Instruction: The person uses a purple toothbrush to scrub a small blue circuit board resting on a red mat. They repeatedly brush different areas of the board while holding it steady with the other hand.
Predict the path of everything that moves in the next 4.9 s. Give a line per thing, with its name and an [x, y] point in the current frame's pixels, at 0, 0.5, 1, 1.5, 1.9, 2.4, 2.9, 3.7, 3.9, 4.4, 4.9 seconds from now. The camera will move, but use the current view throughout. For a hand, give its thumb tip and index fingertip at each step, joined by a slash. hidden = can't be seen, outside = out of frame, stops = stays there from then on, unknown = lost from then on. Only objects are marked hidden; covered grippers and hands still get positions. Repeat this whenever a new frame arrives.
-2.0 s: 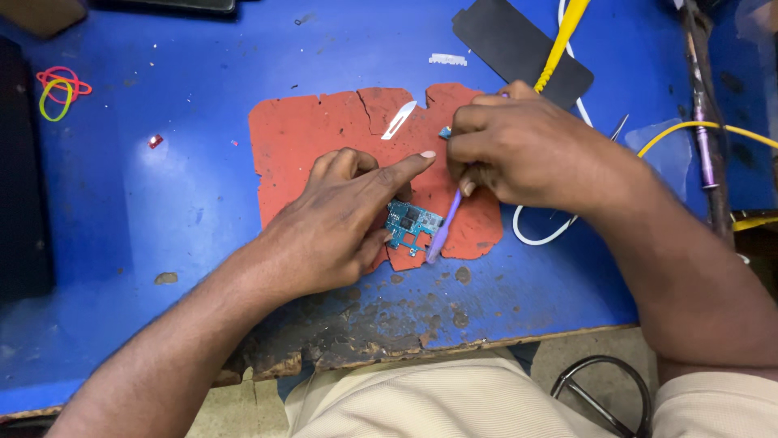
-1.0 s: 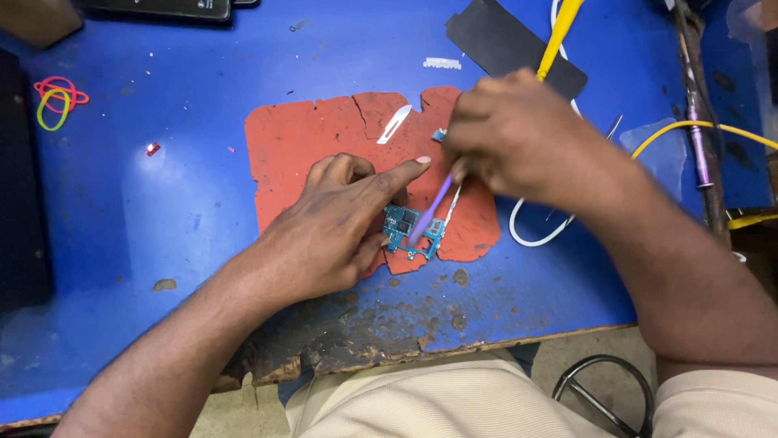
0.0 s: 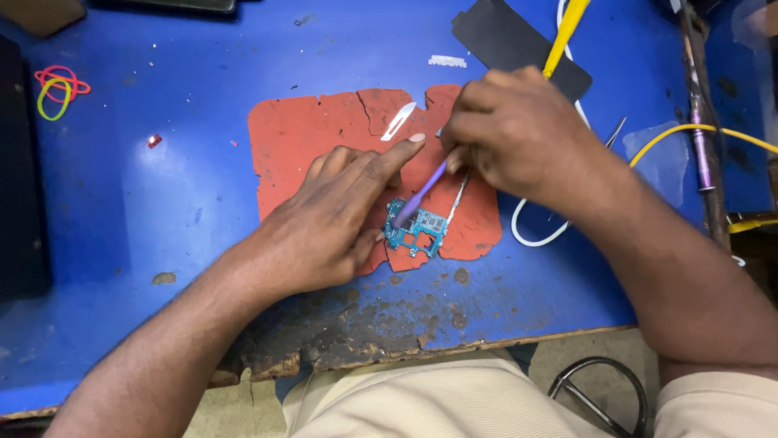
purple toothbrush: [429, 185] [413, 205] [410, 201] [426, 182] [413, 199] [426, 183] [419, 201] [451, 181] [442, 198] [452, 185] [473, 162]
left hand: [372, 234]/[412, 136] [356, 242]/[417, 138] [361, 243]/[417, 135] [357, 237]/[418, 141] [359, 238]/[418, 142] [367, 230]/[417, 145] [364, 233]/[418, 148] [371, 238]/[418, 159] [375, 239]/[419, 156] [377, 240]/[422, 162] [401, 252]/[413, 191]
right hand: [450, 171]/[451, 160] [450, 176]/[451, 166] [454, 174]/[449, 169] [453, 165]/[453, 159] [454, 167]/[453, 163] [453, 169]/[456, 158] [458, 170]/[458, 159] [467, 163]/[467, 149] [470, 168]/[473, 158] [473, 164]/[471, 151] [512, 135]/[510, 117]

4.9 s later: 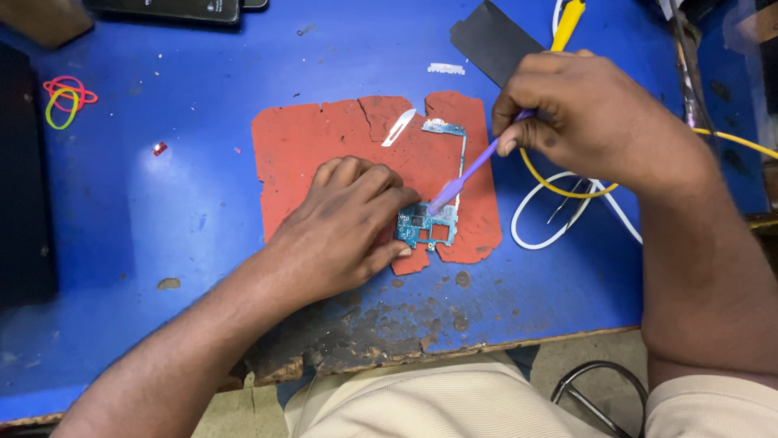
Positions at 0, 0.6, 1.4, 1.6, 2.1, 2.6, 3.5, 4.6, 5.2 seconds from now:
purple toothbrush: [475, 167] [469, 170] [455, 175] [435, 184] [444, 181] [432, 183] [416, 191] [444, 185] [425, 190]
small blue circuit board: [427, 224] [409, 201] [403, 211] stops
left hand: [403, 255]/[416, 195] [400, 243]/[379, 184] [380, 244]/[372, 195] [380, 247]/[372, 194] [380, 245]/[373, 195] [382, 247]/[375, 190] [380, 246]/[387, 182] stops
right hand: [513, 140]/[512, 122] [490, 161]/[494, 137] [479, 183]/[465, 171] [478, 185]/[468, 174] [483, 183]/[473, 171] [473, 187]/[464, 176] [480, 187]/[458, 176] [487, 191]/[460, 178] [484, 184]/[462, 172]

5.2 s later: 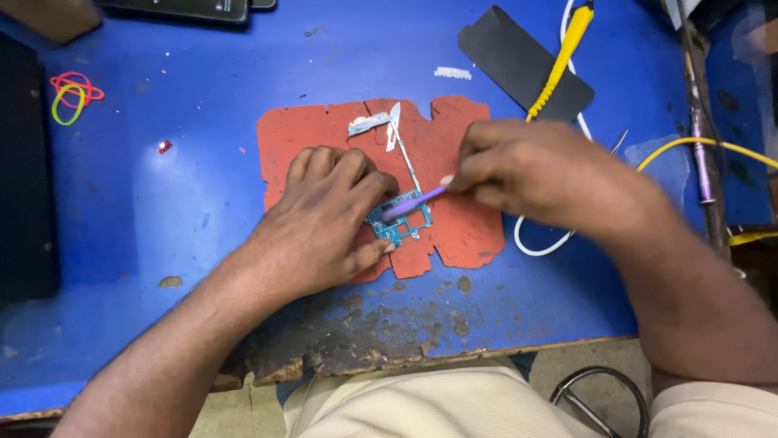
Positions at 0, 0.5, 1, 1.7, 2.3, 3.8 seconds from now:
purple toothbrush: [425, 197] [435, 180] [418, 193] [417, 197] [402, 208] [407, 203]
right hand: [485, 193]/[463, 180] [479, 193]/[457, 178] [478, 197]/[453, 185] [472, 202]/[448, 194] [466, 209]/[437, 200] [472, 213]/[441, 201]

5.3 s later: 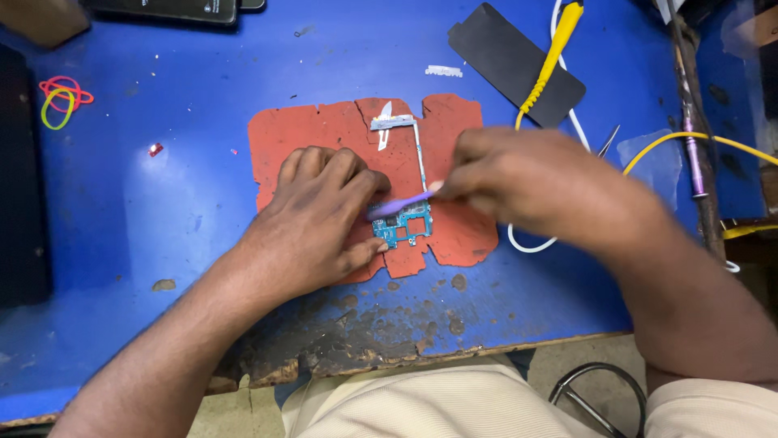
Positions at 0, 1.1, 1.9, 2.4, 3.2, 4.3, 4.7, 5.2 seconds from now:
purple toothbrush: [415, 200] [440, 193] [413, 202] [446, 193] [431, 196] [430, 197] [414, 201] [445, 195]
right hand: [473, 205]/[441, 195] [485, 200]/[457, 188] stops

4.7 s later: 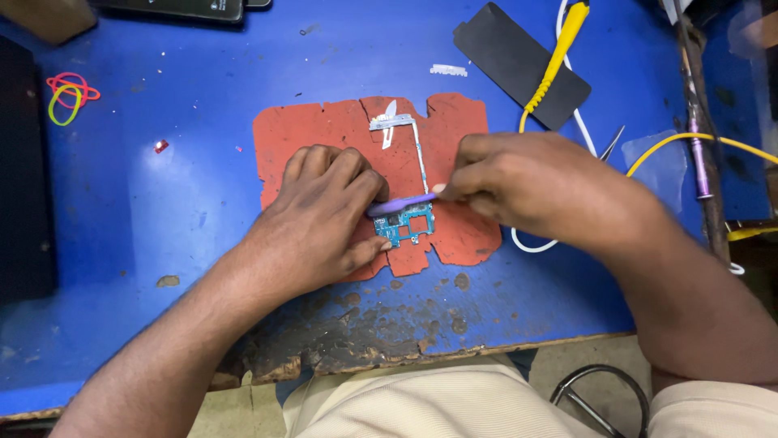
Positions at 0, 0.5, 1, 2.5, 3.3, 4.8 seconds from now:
purple toothbrush: [417, 200] [448, 194] [404, 225] [436, 201] [411, 205] [440, 192]
right hand: [488, 203]/[459, 189] [487, 205]/[458, 189] [482, 230]/[445, 216] [476, 217]/[449, 203] [471, 209]/[437, 196] [493, 198]/[464, 185]

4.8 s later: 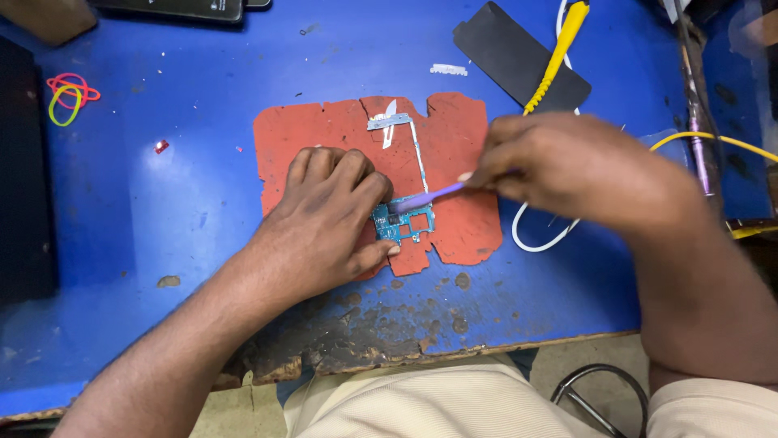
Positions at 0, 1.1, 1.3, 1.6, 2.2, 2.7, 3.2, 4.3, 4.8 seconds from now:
purple toothbrush: [441, 192] [451, 191] [439, 200] [429, 205] [427, 203] [424, 198] [401, 206] [414, 203] [433, 197]
left hand: [390, 257]/[383, 193] [389, 257]/[372, 194] [391, 256]/[371, 196] stops
right hand: [495, 199]/[466, 186] [500, 199]/[471, 186] [499, 202]/[469, 189] [493, 203]/[462, 189] [492, 203]/[462, 188] [480, 209]/[450, 196] [471, 223]/[441, 204] [473, 213]/[442, 200] [485, 202]/[458, 191]

